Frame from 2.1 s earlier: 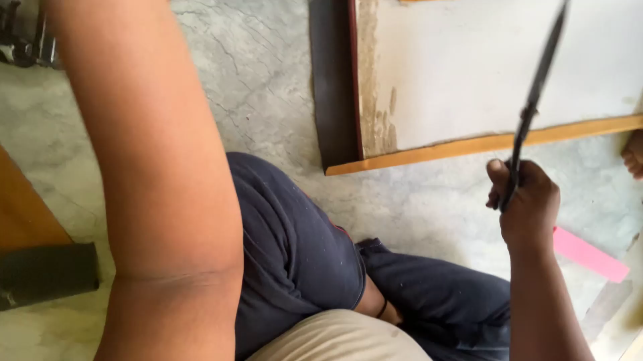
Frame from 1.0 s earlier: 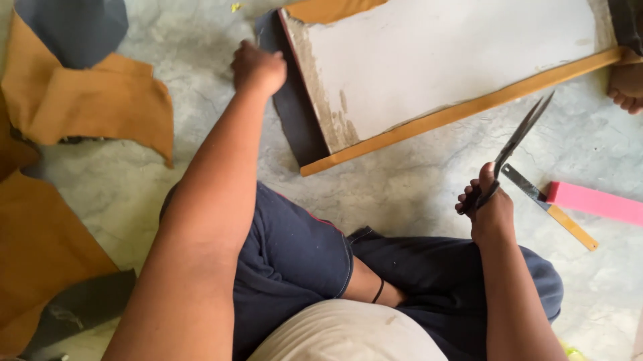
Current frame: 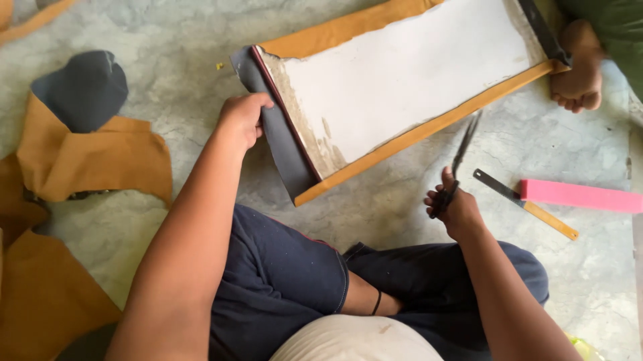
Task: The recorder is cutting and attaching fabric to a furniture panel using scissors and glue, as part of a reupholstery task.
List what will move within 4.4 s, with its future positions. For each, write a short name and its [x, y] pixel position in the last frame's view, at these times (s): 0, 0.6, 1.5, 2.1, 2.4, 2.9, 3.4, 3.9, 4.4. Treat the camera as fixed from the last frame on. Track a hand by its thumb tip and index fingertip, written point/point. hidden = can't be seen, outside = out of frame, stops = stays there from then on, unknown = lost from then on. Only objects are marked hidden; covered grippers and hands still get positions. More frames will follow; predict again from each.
large black-handled scissors: [456, 165] [398, 155] [457, 288] outside [464, 342] [453, 341] [454, 325] stops
white panel with tan fabric covering: [402, 82] [315, 280] [275, 213] [296, 176] [301, 171] [306, 174] [313, 173] [318, 170] [325, 172]
left hand: [270, 102]/[271, 99] [186, 300]/[186, 278] [313, 272]/[330, 263] [366, 256]/[385, 240] [372, 258]/[393, 247] [371, 262]/[390, 248] stops
right hand: [449, 167]/[439, 187] [374, 159]/[362, 164] [487, 326]/[454, 333] outside outside outside outside outside outside

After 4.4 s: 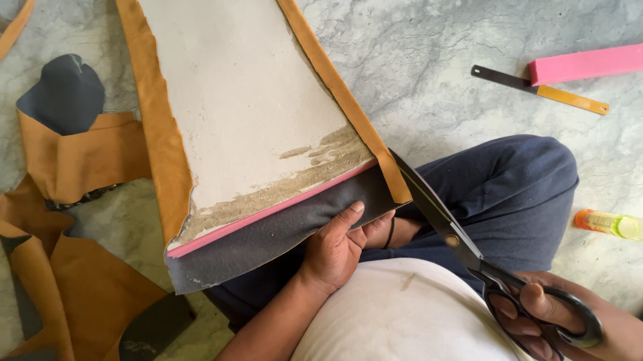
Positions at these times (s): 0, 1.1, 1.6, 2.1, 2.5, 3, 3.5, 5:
large black-handled scissors: [453, 241] [464, 203] [431, 174] [448, 170] [423, 111] [373, 110] [372, 104] [372, 104]
white panel with tan fabric covering: [246, 100] [231, 114] [225, 115] [226, 117] [220, 121] [208, 143] [202, 148] [207, 144]
small gray fabric scrap: hidden [356, 165] [347, 167] [330, 123] [249, 112] stops
left hand: [358, 201]/[375, 183] [324, 227]/[344, 205] [327, 227]/[348, 210] [329, 228]/[346, 208] [318, 225]/[340, 209] [287, 250]/[307, 235] [277, 249]/[303, 235] [267, 237]/[310, 224]
right hand: [527, 287]/[515, 317] [489, 267]/[516, 214] [465, 223]/[491, 175] [469, 210]/[503, 197] [420, 148]/[430, 161] [371, 155]/[374, 130] [335, 207]/[311, 175] [329, 213]/[317, 177]

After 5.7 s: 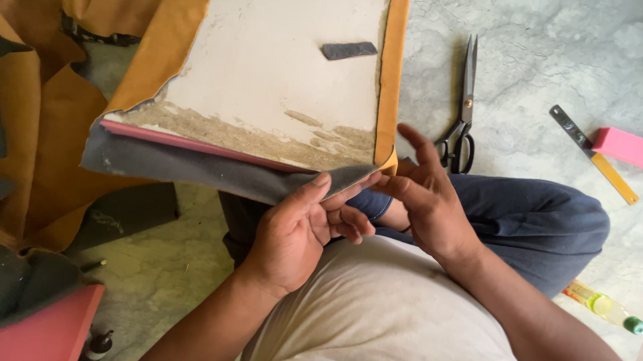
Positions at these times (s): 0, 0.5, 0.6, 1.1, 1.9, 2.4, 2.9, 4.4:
left hand: [316, 175]/[365, 167] [321, 162]/[358, 190] [322, 162]/[356, 194] [320, 184]/[356, 219] [322, 169]/[352, 215] [322, 145]/[358, 168] [286, 152]/[308, 187] [157, 166]/[192, 138]
right hand: [386, 176]/[397, 129] [379, 166]/[386, 131] [374, 166]/[385, 130] [402, 166]/[397, 109] [351, 149]/[377, 74] [355, 139]/[383, 67] [366, 131]/[383, 70] [381, 33]/[380, 38]

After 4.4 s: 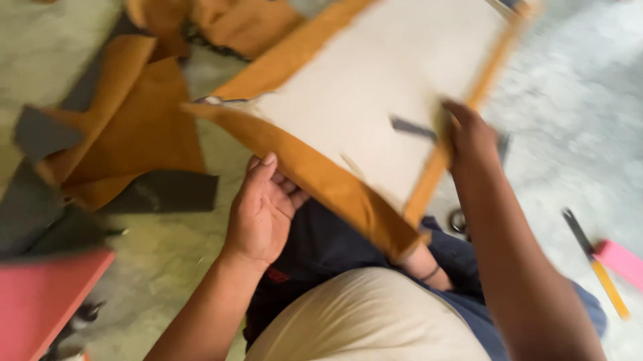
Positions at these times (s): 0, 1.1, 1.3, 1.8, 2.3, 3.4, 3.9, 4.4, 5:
white panel with tan fabric covering: [377, 105] [403, 170] [399, 172] [395, 160] [399, 147] [410, 149] stops
left hand: [263, 158]/[290, 143] [297, 194]/[294, 140] [295, 196]/[286, 133] [245, 67]/[285, 39] [264, 57]/[274, 23] [265, 54]/[273, 45] [265, 47]/[284, 50] [267, 48]/[285, 31] [272, 46]/[286, 47]
right hand: [452, 105]/[445, 108] [326, 164]/[342, 142] [269, 124]/[311, 124] [264, 82]/[296, 100] [287, 70]/[305, 97] [262, 89]/[284, 101] [266, 89]/[290, 105] [270, 91]/[290, 105] [291, 87]/[307, 107]

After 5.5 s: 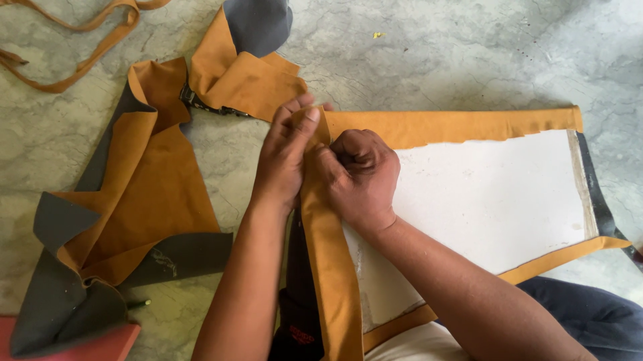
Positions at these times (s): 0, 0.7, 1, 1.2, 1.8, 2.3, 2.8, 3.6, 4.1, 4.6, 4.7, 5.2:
white panel with tan fabric covering: [450, 211] [448, 214] [451, 216] [445, 213] [426, 214] [430, 212] [419, 212] [424, 207] [428, 204] [429, 207] [427, 210] [414, 210]
left hand: [312, 112]/[316, 100] [327, 120]/[327, 126] [310, 124]/[324, 115] [314, 134]/[322, 119] [314, 131]/[319, 120] [315, 131]/[317, 120] [326, 166]/[298, 126] [334, 171]/[291, 127] [350, 212]/[323, 160] [355, 258]/[346, 191] [349, 257]/[338, 196] [320, 220]/[299, 177]
right hand: [327, 149]/[340, 163] [329, 152]/[345, 166] [329, 148]/[340, 160] [328, 146]/[340, 164] [322, 210]/[347, 217] [330, 205]/[348, 213] [333, 217]/[341, 218] [339, 233]/[358, 241] [334, 236]/[345, 233] [332, 235]/[341, 228] [334, 239]/[347, 232] [332, 262]/[346, 247]

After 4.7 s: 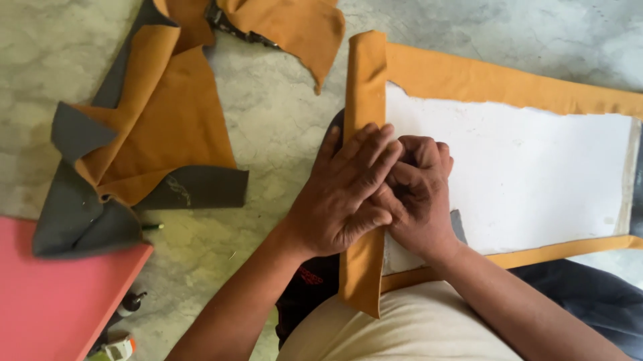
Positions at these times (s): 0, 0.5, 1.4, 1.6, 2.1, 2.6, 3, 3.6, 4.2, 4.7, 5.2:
white panel with tan fabric covering: [489, 174] [477, 171] [490, 169] [494, 172] [504, 178] [505, 181] [501, 185] [497, 184] [496, 177] [485, 175] [494, 171]
left hand: [386, 206]/[388, 139] [362, 161]/[352, 106] [387, 165]/[378, 106] [389, 162]/[387, 108] [351, 47]/[358, 18] [367, 17]/[375, 14] [382, 17]/[388, 23] [388, 16]/[377, 2] [348, 14]/[367, 16] [349, 25]/[353, 21] [384, 95]/[327, 33]
right hand: [370, 185]/[385, 181] [364, 208]/[381, 197] [372, 208]/[383, 206] [375, 210]/[383, 206] [382, 206]/[387, 206] [388, 43]/[405, 11] [387, 42]/[397, 26] [394, 36]/[392, 38] [389, 30]/[392, 23] [378, 40]/[386, 28] [369, 35]/[380, 19]

